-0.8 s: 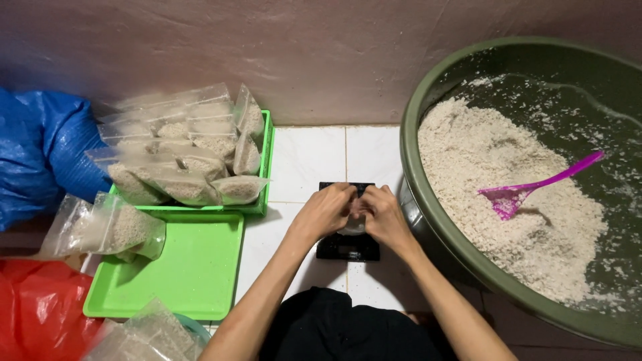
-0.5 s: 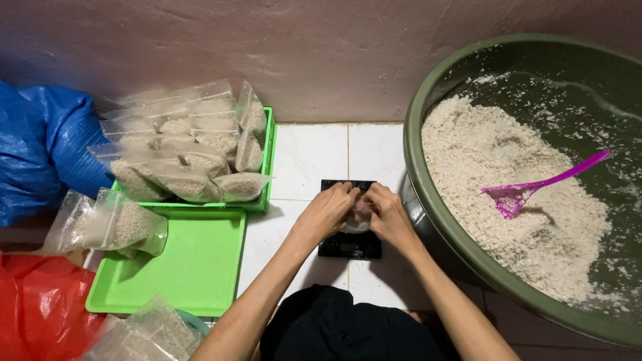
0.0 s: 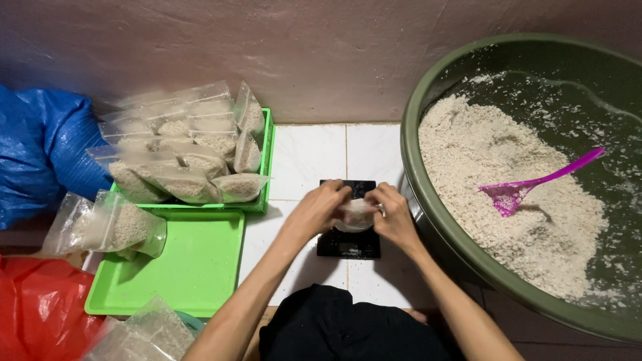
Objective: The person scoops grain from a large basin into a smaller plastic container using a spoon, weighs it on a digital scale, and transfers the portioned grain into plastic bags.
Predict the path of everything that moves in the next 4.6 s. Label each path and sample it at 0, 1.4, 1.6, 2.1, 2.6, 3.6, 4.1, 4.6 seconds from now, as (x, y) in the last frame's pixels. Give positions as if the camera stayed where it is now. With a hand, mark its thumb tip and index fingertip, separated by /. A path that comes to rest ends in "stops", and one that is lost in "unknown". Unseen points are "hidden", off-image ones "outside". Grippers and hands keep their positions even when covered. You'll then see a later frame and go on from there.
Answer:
clear plastic bag of grain: (354, 215) (358, 216) (362, 215) (354, 215) (351, 215) (290, 224) (166, 233) (155, 229)
left hand: (334, 221)/(345, 199) (344, 217)/(354, 195) (346, 215)/(356, 195) (328, 214)/(338, 201) (341, 232)/(335, 201) (293, 242)/(275, 217) (193, 238)/(159, 246) (181, 230)/(147, 248)
right hand: (373, 206)/(369, 208) (365, 206)/(367, 208) (370, 208)/(371, 207) (374, 204)/(375, 211) (379, 225)/(397, 216) (377, 245)/(381, 232) (366, 245)/(367, 234) (365, 252)/(365, 242)

